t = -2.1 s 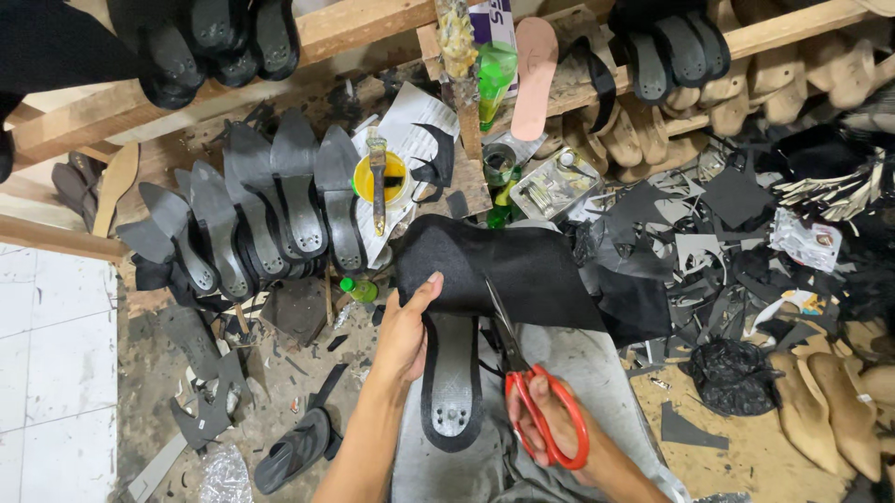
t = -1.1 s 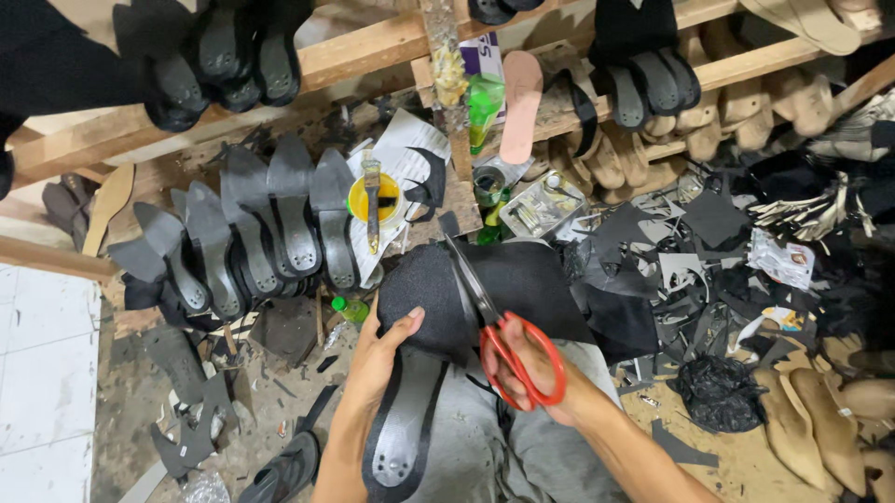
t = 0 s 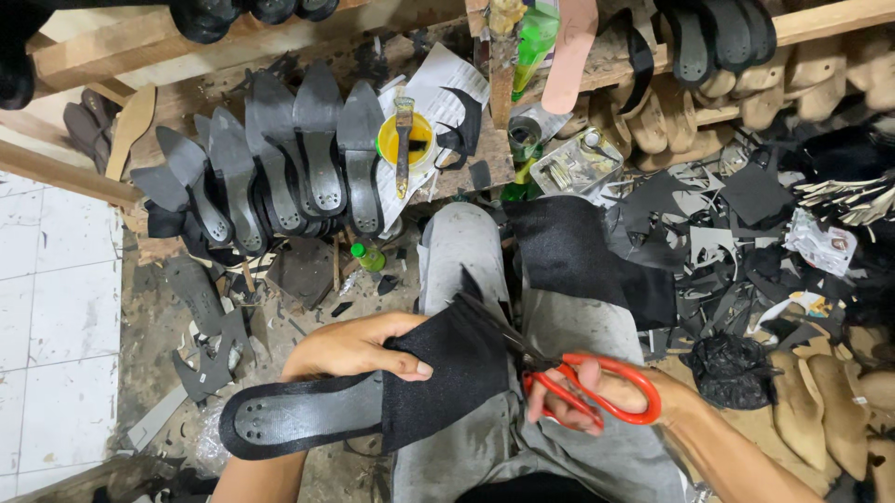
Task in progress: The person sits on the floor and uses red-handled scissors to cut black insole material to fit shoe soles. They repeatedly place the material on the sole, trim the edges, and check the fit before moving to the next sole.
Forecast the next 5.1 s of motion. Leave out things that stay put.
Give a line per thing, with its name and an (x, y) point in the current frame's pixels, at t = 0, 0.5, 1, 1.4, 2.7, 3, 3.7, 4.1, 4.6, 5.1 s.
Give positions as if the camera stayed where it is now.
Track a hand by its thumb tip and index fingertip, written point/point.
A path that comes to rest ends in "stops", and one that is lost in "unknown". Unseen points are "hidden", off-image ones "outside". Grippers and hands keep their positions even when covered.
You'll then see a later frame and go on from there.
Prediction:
red-handled scissors: (551, 369) (547, 363) (564, 351) (577, 341) (567, 352) (554, 364) (551, 361) (554, 354) (603, 377) (567, 386)
pointed sole with black fabric toe cover: (366, 398) (369, 409) (499, 331) (509, 339) (467, 314) (471, 319) (470, 338) (470, 344) (492, 289) (462, 280)
left hand: (423, 373)/(436, 366) (423, 380)/(439, 365) (468, 276)/(480, 277) (452, 269)/(463, 296) (453, 286)/(452, 245) (475, 298)/(481, 269) (480, 320)/(491, 281) (489, 338)/(505, 304) (485, 277)/(495, 240) (491, 305)/(480, 280)
right hand: (602, 364)/(541, 418) (584, 361)/(542, 405) (535, 357)/(513, 341) (529, 364)/(534, 362) (558, 369)/(531, 362) (569, 389)/(514, 358) (564, 379)/(532, 383) (571, 368)/(541, 381) (606, 381)/(592, 407) (583, 400)/(558, 417)

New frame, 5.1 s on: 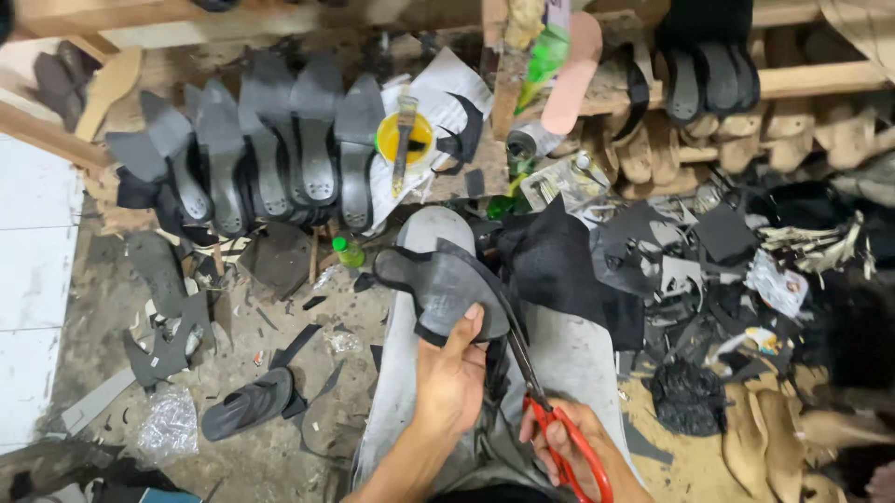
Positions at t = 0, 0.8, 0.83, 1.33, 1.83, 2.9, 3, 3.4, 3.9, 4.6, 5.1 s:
red-handled scissors: (543, 408) (522, 404) (523, 405) (526, 386) (524, 379) hidden hidden hidden (493, 441) stops
pointed sole with black fabric toe cover: (447, 291) (413, 276) (415, 276) (430, 281) (426, 277) (520, 287) (525, 294) (537, 300) (526, 317) (502, 281) (560, 241)
left hand: (474, 319)/(465, 292) (459, 322)/(448, 294) (460, 326)/(448, 296) (472, 338)/(466, 311) (466, 332)/(462, 307) (479, 307)/(480, 272) (501, 320)/(497, 293) (483, 304)/(485, 309) (480, 321)/(478, 301) (445, 249)/(444, 240) (436, 239)/(451, 223)
right hand: (556, 423)/(528, 436) (528, 419)/(503, 426) (529, 418)/(502, 424) (540, 399)/(503, 407) (527, 383)/(510, 402) unknown

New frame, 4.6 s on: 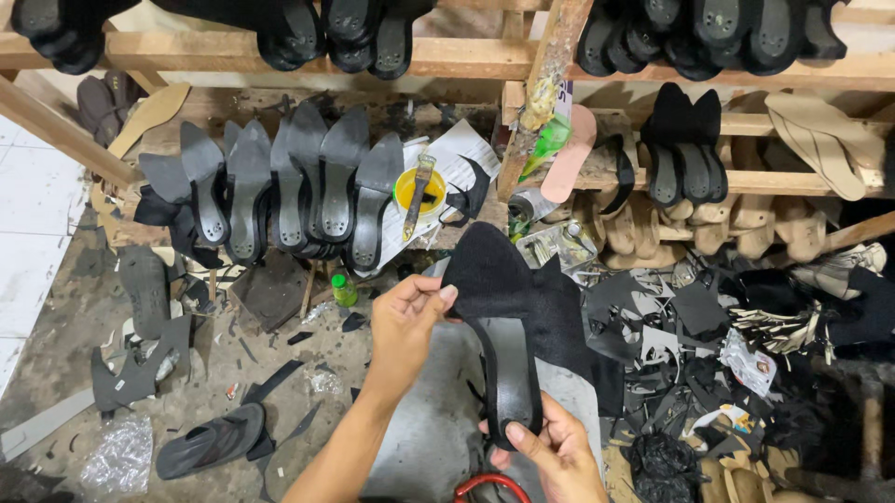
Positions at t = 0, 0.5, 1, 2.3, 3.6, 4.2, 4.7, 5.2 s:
pointed sole with black fabric toe cover: (501, 328) (555, 297) (533, 311) (527, 380) (446, 341) (489, 366) (502, 379) (475, 327)
black fabric sheet: (562, 319) (562, 319) hidden hidden (506, 358) (562, 349) stops
left hand: (452, 293)/(451, 284) (444, 282)/(458, 271) (520, 347)/(522, 340) (537, 411)/(541, 410) (431, 372)/(430, 355) (477, 350)/(473, 326) (452, 349)/(456, 352) (406, 320)/(417, 304)
right hand: (510, 428)/(503, 395) (546, 400)/(545, 368) (577, 351)/(572, 367) (596, 275)/(686, 228) (540, 328)/(546, 308) (518, 393)/(511, 375) (548, 373)/(533, 391) (489, 404)/(479, 373)

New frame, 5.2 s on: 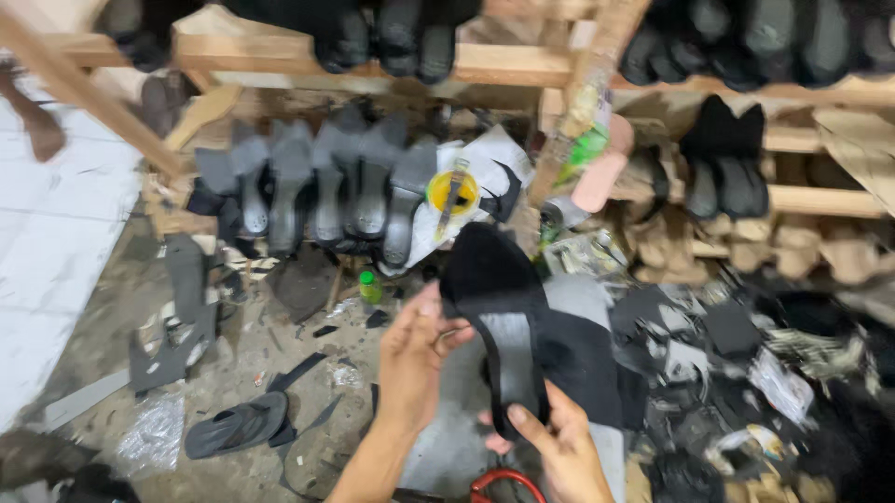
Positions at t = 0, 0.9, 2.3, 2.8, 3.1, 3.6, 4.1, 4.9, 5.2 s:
pointed sole with black fabric toe cover: (503, 328) (586, 308) (503, 363) (502, 371) (499, 379) (487, 386) (664, 359) (743, 157) (743, 157)
black fabric sheet: (580, 363) (580, 363) (580, 363) (580, 363) (580, 363) (580, 363) (580, 363) (580, 363) (596, 335)
left hand: (437, 317)/(448, 302) (497, 378)/(509, 364) (466, 285)/(474, 282) (466, 281)/(469, 276) (460, 282)/(468, 283) (450, 280)/(456, 288) (472, 293)/(480, 284) (461, 294)/(467, 282) (534, 366)/(538, 306)
right hand: (513, 405)/(505, 374) (597, 387)/(592, 364) (547, 442)/(531, 416) (550, 443)/(536, 420) (549, 448)/(533, 426) (541, 451)/(532, 433) (689, 386)/(694, 376) (612, 325)/(610, 312) (617, 368)/(604, 357)

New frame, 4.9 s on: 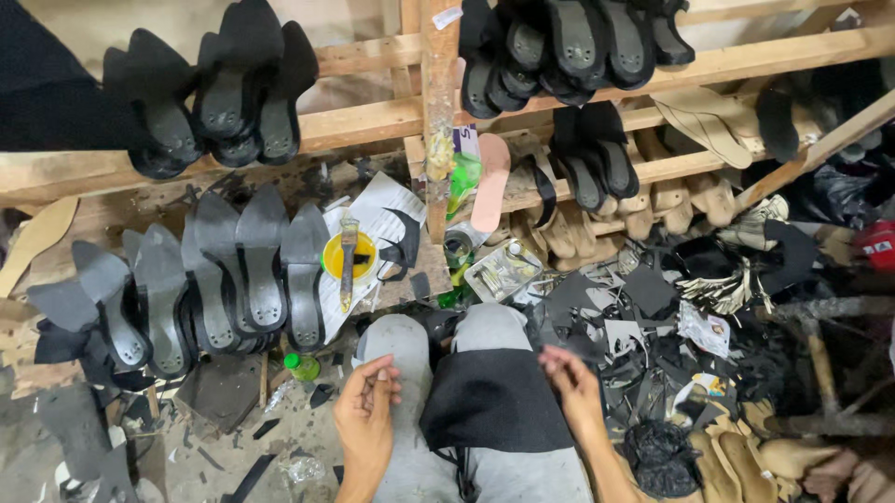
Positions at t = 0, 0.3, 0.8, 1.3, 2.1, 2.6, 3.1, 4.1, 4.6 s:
black fabric sheet: (496, 401) (527, 409) (525, 444) (528, 443) (513, 415) (533, 445) (458, 378) (411, 308) (434, 313)
pointed grey sole with black edging: (232, 148) (232, 148) (232, 148) (232, 148) (232, 148) (232, 148) (232, 148) (232, 148) (226, 80)
pointed dark sole with black edging: (235, 70) (235, 70) (235, 70) (235, 70) (235, 70) (235, 70) (235, 70) (235, 70) (251, 23)
left hand: (388, 374)/(392, 359) (482, 434)/(468, 369) (489, 445)/(459, 379) (468, 428)/(457, 396) (469, 412)/(453, 351) (490, 416)/(495, 368) (292, 241)/(282, 201) (219, 184)/(213, 159) (267, 70)/(218, 31)
right hand: (547, 352)/(542, 337) (564, 393)/(550, 384) (581, 409)/(567, 404) (589, 423)/(594, 396) (619, 429)/(626, 408) (540, 380)/(576, 324) (482, 345)/(493, 294) (461, 331)/(464, 293) (469, 334)/(473, 294)

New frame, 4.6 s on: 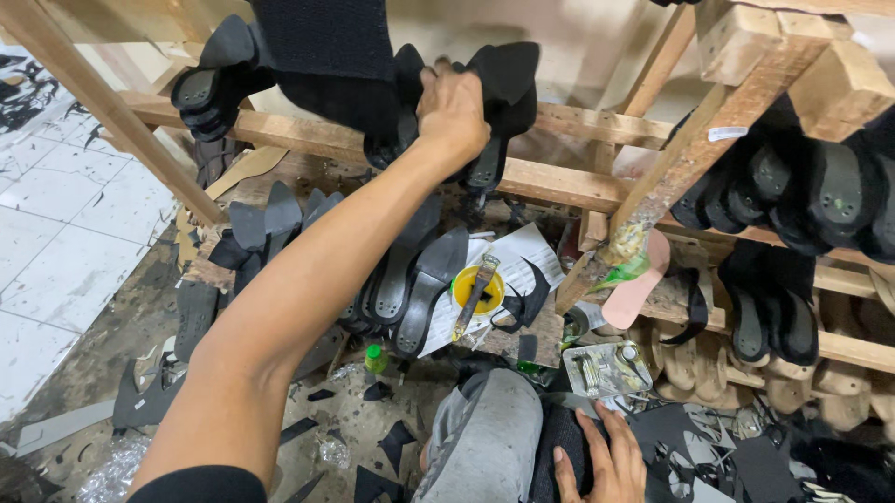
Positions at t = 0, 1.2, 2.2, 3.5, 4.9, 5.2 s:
black fabric sheet: (566, 450) (578, 480) outside outside outside outside
pointed grey sole with black edging: (450, 119) (463, 49) outside outside outside outside
pointed dark sole with black edging: (499, 81) (519, 187) stops
left hand: (492, 125)/(468, 80) (490, 125)/(448, 24) outside outside outside outside
right hand: (558, 452)/(582, 412) (569, 472)/(596, 432) outside outside outside outside

